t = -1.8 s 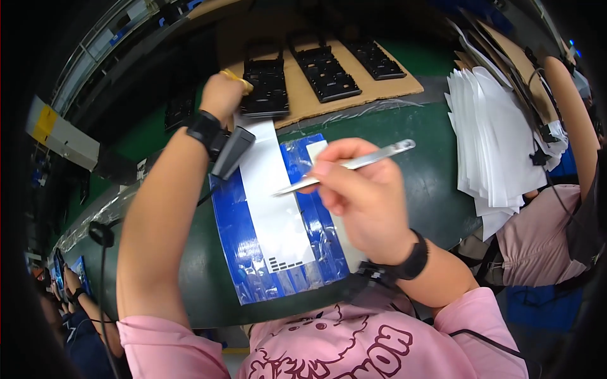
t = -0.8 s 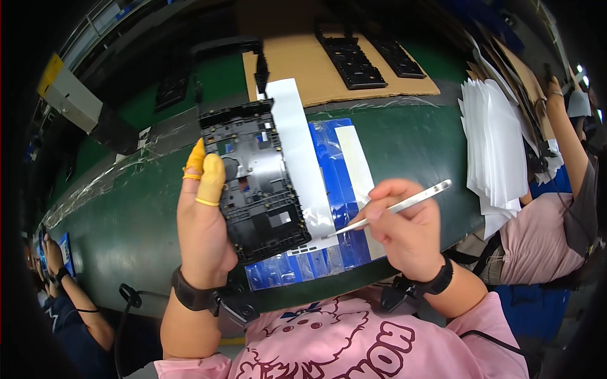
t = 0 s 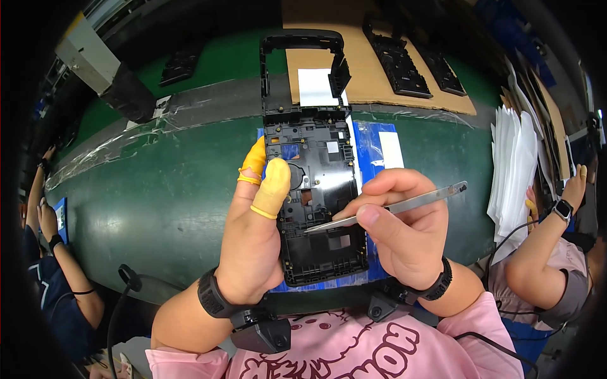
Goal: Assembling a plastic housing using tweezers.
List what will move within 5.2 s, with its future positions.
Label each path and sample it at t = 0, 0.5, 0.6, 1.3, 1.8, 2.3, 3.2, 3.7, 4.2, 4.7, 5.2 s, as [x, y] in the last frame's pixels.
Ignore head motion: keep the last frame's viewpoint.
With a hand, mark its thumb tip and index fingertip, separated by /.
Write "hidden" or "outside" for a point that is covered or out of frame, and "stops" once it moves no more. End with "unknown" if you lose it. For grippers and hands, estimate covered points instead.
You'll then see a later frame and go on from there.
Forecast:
metal tweezers: [387, 209] [387, 212] [388, 211] [389, 212] [414, 199] [396, 240] [387, 193] [389, 196] [391, 197] [393, 197] [433, 154]
black plastic housing: [313, 180] [312, 182] [313, 182] [309, 182] [309, 171] [245, 154] [317, 187] [319, 188] [321, 189] [322, 190] [273, 89]
left hand: [281, 159]/[286, 134] [281, 161]/[286, 135] [283, 160]/[287, 134] [281, 162]/[285, 137] [301, 228]/[277, 126] [178, 138]/[215, 120] [265, 156]/[297, 142] unknown
right hand: [368, 211]/[373, 184] [366, 213]/[369, 188] [365, 214]/[367, 186] [360, 216]/[361, 187] [404, 202]/[404, 171] [374, 242]/[375, 225] [365, 195]/[364, 164] [372, 197]/[370, 168] unknown

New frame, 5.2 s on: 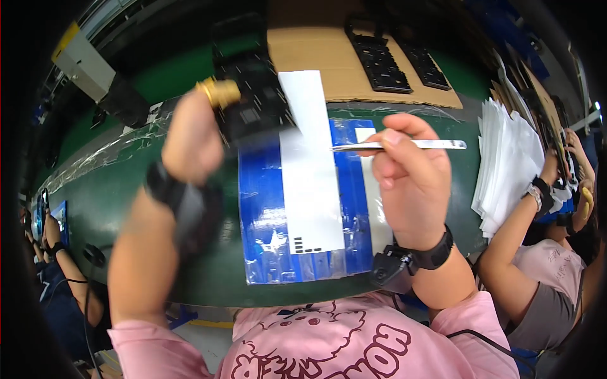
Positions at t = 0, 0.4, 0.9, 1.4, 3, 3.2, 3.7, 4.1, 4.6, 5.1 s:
metal tweezers: [398, 145] [400, 149] [389, 147] [394, 144] [382, 136] [386, 138] [447, 145] [503, 160] [477, 148] [467, 158]
black plastic housing: [250, 93] [203, 53] [203, 53] [203, 53] hidden hidden hidden hidden hidden hidden
black plastic housing: [379, 63] [379, 63] [379, 63] [379, 63] [379, 63] [379, 63] [379, 63] [379, 63] [351, 49] [304, 125]
left hand: [234, 85]/[245, 77] [121, 56]/[134, 23] unknown
right hand: [392, 133]/[389, 119] [385, 142]/[378, 127] [389, 138]/[376, 123] [390, 133]/[378, 117] [419, 134]/[395, 117] [419, 134]/[396, 120] [469, 135]/[454, 113] [512, 157]/[504, 146] [472, 137]/[462, 129] [462, 152]/[453, 147]

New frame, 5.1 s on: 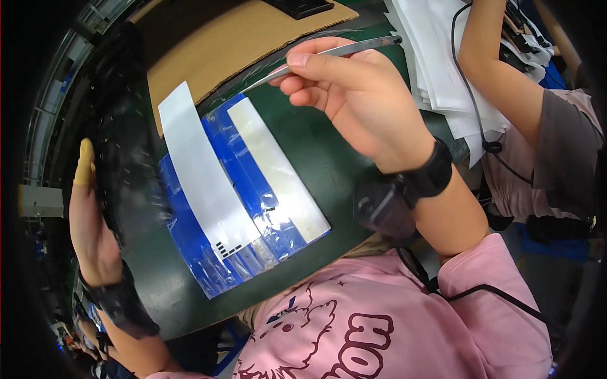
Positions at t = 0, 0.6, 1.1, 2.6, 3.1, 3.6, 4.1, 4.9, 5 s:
metal tweezers: [321, 58] [274, 173] [277, 214] [197, 185] [197, 183] [196, 183] [198, 181] [244, 216] [262, 211]
black plastic housing: [128, 161] [147, 196] [126, 200] [176, 188] [172, 189] [173, 189] [168, 190] [105, 201] [118, 199]
left hand: [90, 143]/[119, 132] [111, 198]/[138, 176] [97, 202]/[112, 183] [128, 204]/[150, 178] [130, 205]/[143, 182] [134, 204]/[143, 181] [139, 210]/[139, 178] [84, 215]/[95, 195] [90, 211]/[102, 197]
right hand: [300, 56]/[293, 59] [245, 193]/[252, 175] [254, 231]/[255, 221] [187, 205]/[183, 186] [184, 204]/[179, 187] [184, 203]/[179, 183] [184, 201]/[180, 182] [227, 230]/[223, 211] [241, 230]/[237, 213]

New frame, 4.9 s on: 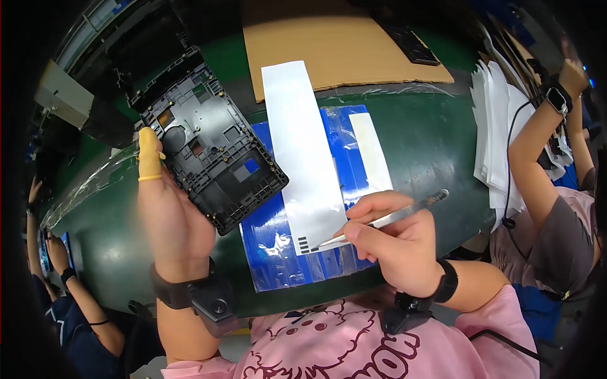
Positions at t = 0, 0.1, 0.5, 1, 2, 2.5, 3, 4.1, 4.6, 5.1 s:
metal tweezers: [381, 222] [385, 221] [380, 226] [393, 216] [343, 159] [345, 158] [457, 84] [501, 119] [400, 167] [371, 217]
black plastic housing: [204, 137] [219, 142] [239, 153] [259, 157] [271, 163] [272, 163] [266, 149] hidden hidden hidden
black plastic housing: [412, 44] [412, 44] [412, 44] [412, 44] [412, 44] [412, 44] [412, 44] [395, 24] [229, 136] [194, 174]
left hand: [147, 138]/[173, 122] [157, 138]/[181, 129] [185, 141]/[213, 123] [206, 137]/[223, 125] [227, 157]/[251, 137] [228, 158]/[253, 135] [257, 166]/[250, 125] [368, 5]/[360, 6] [178, 146]/[193, 123] [145, 149]/[172, 131]
right hand: [356, 228]/[354, 210] [356, 231]/[354, 215] [352, 235]/[350, 219] [384, 216]/[382, 196] [324, 168]/[322, 138] [323, 168]/[320, 139] [465, 79]/[457, 62] [486, 111]/[488, 98] [370, 180]/[373, 166] [341, 223]/[344, 207]

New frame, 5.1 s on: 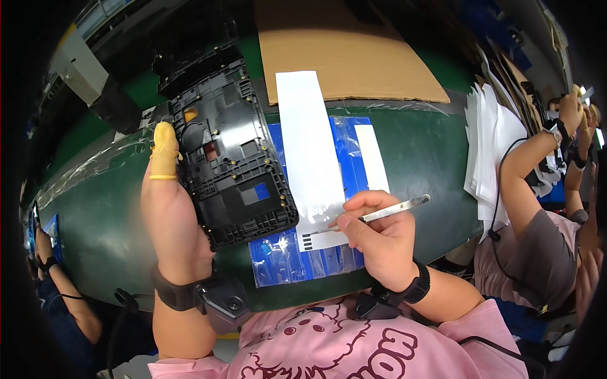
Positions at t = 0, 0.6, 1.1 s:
metal tweezers: [372, 216] [370, 214] [352, 168]
black plastic housing: [228, 152] [234, 135] [279, 154]
left hand: [168, 128]/[198, 114] [191, 128]/[205, 107] [234, 143]/[256, 127]
right hand: [344, 221]/[348, 205] [343, 220]/[345, 206] [329, 177]/[330, 151]

